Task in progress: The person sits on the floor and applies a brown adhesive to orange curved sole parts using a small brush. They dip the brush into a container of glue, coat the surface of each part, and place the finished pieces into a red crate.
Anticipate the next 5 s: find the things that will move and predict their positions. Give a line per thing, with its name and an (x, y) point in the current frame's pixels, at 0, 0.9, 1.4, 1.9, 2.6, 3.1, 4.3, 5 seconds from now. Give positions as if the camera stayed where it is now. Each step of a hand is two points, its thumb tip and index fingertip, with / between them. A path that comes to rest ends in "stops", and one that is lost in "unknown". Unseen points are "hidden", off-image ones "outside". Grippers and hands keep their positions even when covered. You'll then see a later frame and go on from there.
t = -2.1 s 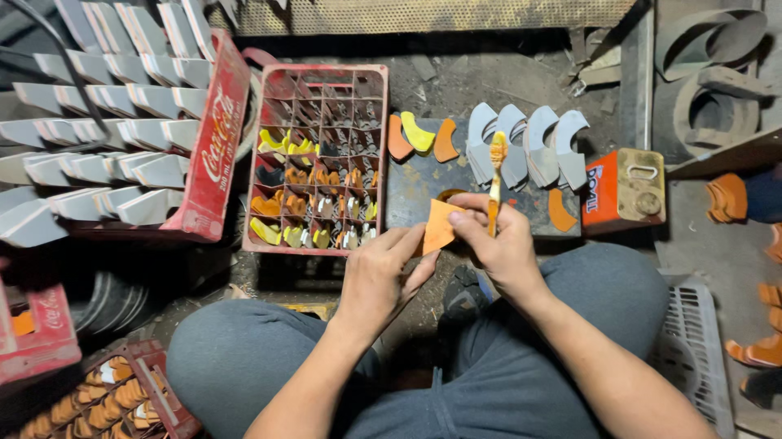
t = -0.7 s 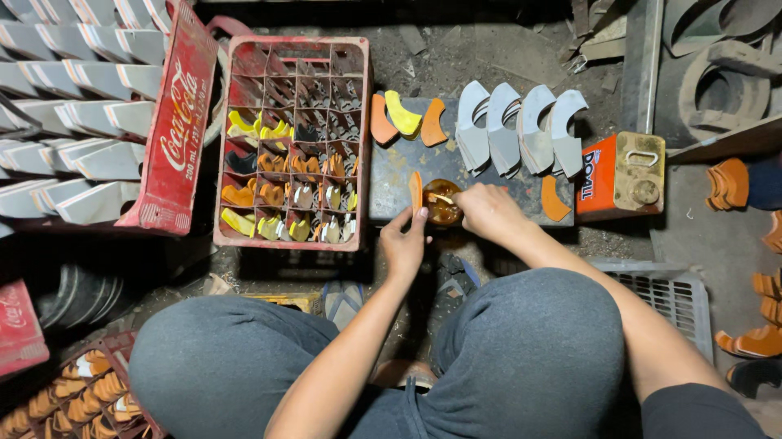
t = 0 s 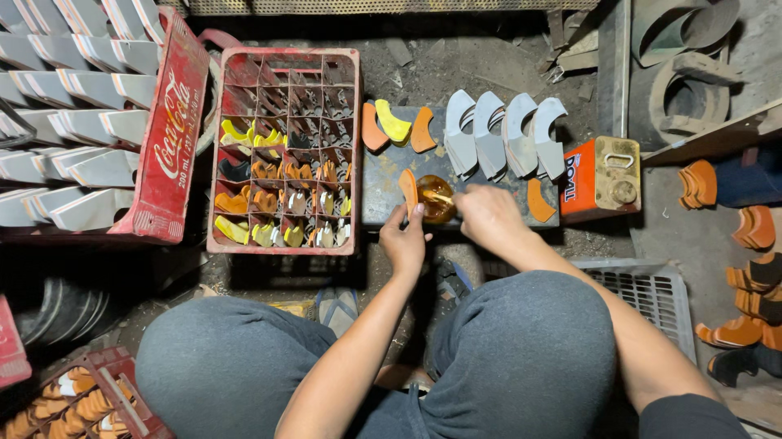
yellow-orange toothbrush used as glue brush: (453, 201) (549, 163) (508, 177) (462, 213) (443, 222) (466, 198) (438, 219) (439, 216)
small stack of orange curved sole parts: (409, 193) (376, 192) (383, 198) (411, 192) (395, 189) (388, 194) (396, 200) (393, 205)
left hand: (419, 207)/(410, 204) (373, 221)/(356, 199) (372, 228)/(360, 204) (399, 223)/(382, 210) (386, 219)/(372, 204) (378, 225)/(364, 206) (379, 230)/(370, 208) (366, 225)/(368, 208)
right hand: (472, 215)/(465, 208) (567, 197)/(563, 183) (527, 194)/(516, 179) (494, 234)/(481, 212) (474, 241)/(463, 220) (489, 219)/(480, 200) (470, 236)/(455, 217) (465, 230)/(454, 213)

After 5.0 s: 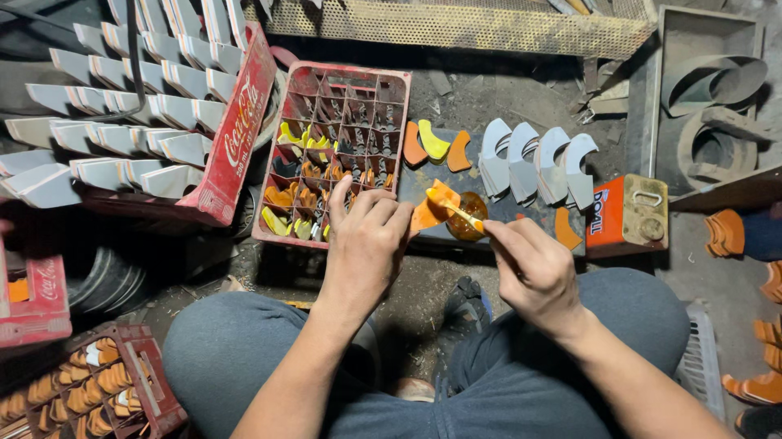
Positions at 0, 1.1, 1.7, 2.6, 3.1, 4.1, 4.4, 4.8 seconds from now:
yellow-orange toothbrush used as glue brush: (475, 222) (469, 232) (493, 211) (484, 237) (518, 199) (501, 202) (486, 211) (484, 210)
small stack of orange curved sole parts: (433, 207) (422, 205) (426, 208) (429, 221) (443, 237) (433, 202) (428, 202) (421, 199)
left hand: (405, 224)/(409, 208) (399, 229)/(399, 206) (398, 231)/(401, 206) (394, 231)/(408, 214) (403, 244)/(417, 227) (412, 217)/(439, 231) (409, 216)/(437, 226) (405, 212)/(432, 220)
right hand: (498, 238)/(490, 220) (496, 248)/(492, 231) (515, 227)/(514, 215) (509, 244)/(507, 230) (554, 210)/(547, 200) (517, 221)/(517, 209) (501, 228)/(503, 217) (503, 230)/(502, 218)

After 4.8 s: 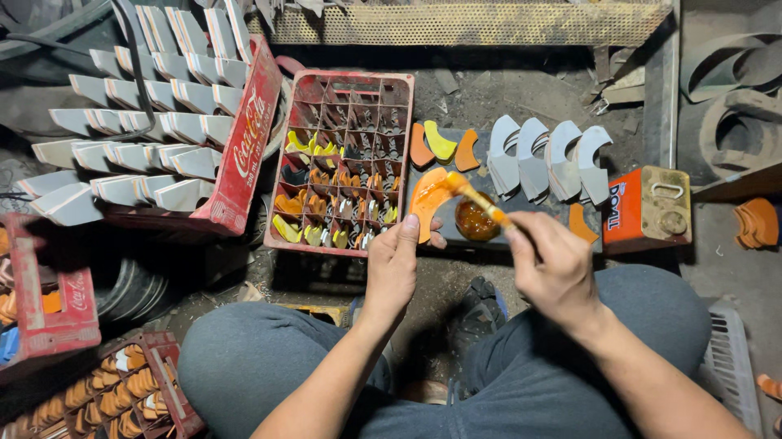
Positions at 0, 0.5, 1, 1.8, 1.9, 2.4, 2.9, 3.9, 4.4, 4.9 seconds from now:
yellow-orange toothbrush used as glue brush: (491, 211) (485, 213) (490, 209) (475, 220) (490, 206) (484, 214) (476, 217) (558, 154) (485, 207) (494, 243)
small stack of orange curved sole parts: (428, 201) (425, 199) (427, 201) (433, 209) (435, 208) (430, 205) (423, 203) (417, 186) (429, 204) (456, 266)
left hand: (412, 216)/(439, 222) (409, 218)/(438, 223) (410, 217)/(439, 224) (417, 223)/(442, 234) (418, 222)/(443, 233) (415, 221)/(439, 231) (408, 220)/(432, 229) (404, 208)/(436, 204) (407, 220)/(438, 207) (425, 258)/(464, 232)
right hand: (511, 231)/(510, 219) (507, 231)/(506, 219) (512, 226)/(510, 216) (496, 233)/(495, 223) (506, 226)/(506, 214) (503, 231)/(505, 219) (496, 237)/(496, 223) (528, 201)/(527, 190) (453, 236)/(455, 238) (487, 280)/(485, 277)

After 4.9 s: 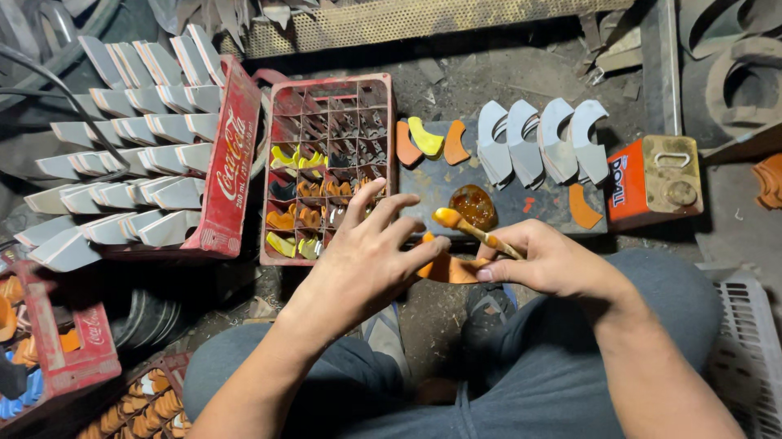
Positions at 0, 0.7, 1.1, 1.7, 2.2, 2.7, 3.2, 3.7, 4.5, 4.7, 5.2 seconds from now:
yellow-orange toothbrush used as glue brush: (489, 239) (442, 228) (441, 229) (435, 232) (444, 221) (430, 235) (455, 208) (442, 223) (449, 213) (434, 231) (432, 234)
small stack of orange curved sole parts: (450, 268) (391, 211) (397, 213) (395, 212) (395, 212) (397, 212) (396, 211) stops
left hand: (414, 266)/(449, 236) (387, 243)/(373, 207) (384, 246)/(377, 208) (384, 248)/(375, 213) (382, 250)/(375, 212) (379, 243)/(373, 213) (376, 243)/(371, 212) (367, 227)/(368, 211) (360, 228)/(366, 210) (359, 227)/(366, 209) (354, 231)/(366, 208)
right hand: (485, 278)/(483, 274) (459, 242)/(459, 236) (459, 240)/(460, 253) (456, 239)/(457, 248) (456, 236)/(456, 245) (446, 241)/(450, 250) (466, 225)/(470, 235) (456, 234)/(458, 241) (461, 228)/(459, 239) (448, 239)/(455, 248) (448, 243)/(458, 251)

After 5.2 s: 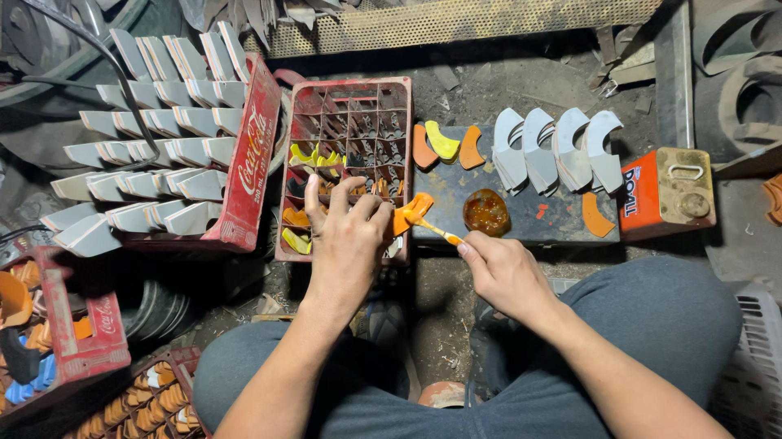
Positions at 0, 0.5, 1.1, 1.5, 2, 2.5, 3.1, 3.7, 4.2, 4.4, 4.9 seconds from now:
yellow-orange toothbrush used as glue brush: (447, 235) (639, 144) (478, 224) (472, 218) (486, 212) (469, 233) (497, 203) (473, 220) (523, 181) (735, 107) (559, 142)
small stack of orange curved sole parts: (409, 213) (413, 213) (423, 214) (417, 221) (421, 222) (420, 222) (419, 221) (418, 222) (418, 224) (425, 218) (418, 212)
left hand: (372, 229)/(385, 206) (387, 235)/(391, 205) (401, 237)/(439, 229) (394, 242)/(434, 237) (397, 240)/(437, 237) (395, 240)/(434, 236) (398, 240)/(433, 237) (399, 243)/(431, 239) (398, 247)/(429, 239) (434, 264)/(424, 230) (429, 250)/(404, 217)
right hand: (464, 245)/(473, 253) (644, 169)/(639, 168) (500, 232)/(501, 223) (493, 226)/(494, 219) (498, 228)/(499, 222) (490, 238)/(491, 229) (506, 218)/(509, 215) (492, 230)/(496, 225) (534, 192)/(537, 193) (707, 152)/(707, 155) (578, 162)/(577, 152)

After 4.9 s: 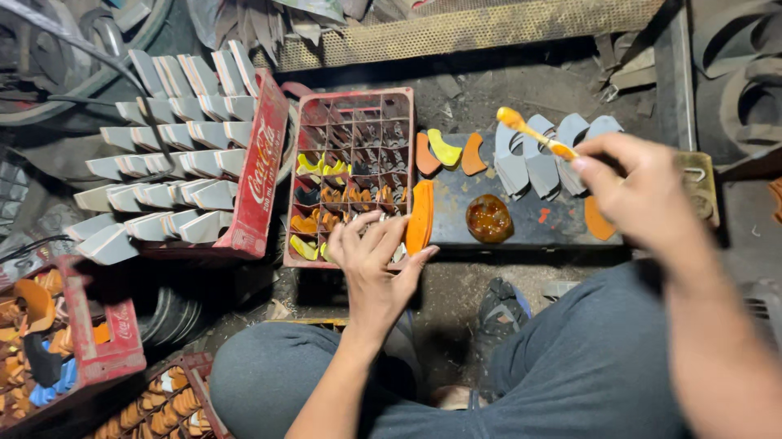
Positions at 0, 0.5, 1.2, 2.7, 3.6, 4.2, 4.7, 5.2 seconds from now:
yellow-orange toothbrush used as glue brush: (556, 148) (508, 220) (512, 215) stops
small stack of orange curved sole parts: (420, 217) (423, 198) (444, 188) (426, 209) (364, 156) (370, 166) hidden hidden
left hand: (431, 254)/(407, 222) (439, 231)/(411, 199) (460, 229)/(440, 194) (423, 215)/(389, 143) (376, 161)/(359, 108) (374, 176)/(375, 120) (372, 177)/(386, 115) (361, 144)/(392, 112)
right hand: (576, 166)/(575, 156) (513, 217)/(514, 217) (500, 197)/(501, 141) (434, 239)/(454, 147) (481, 207)/(511, 118) (479, 214)/(501, 133) (481, 220)/(496, 145) (484, 223)/(492, 152)

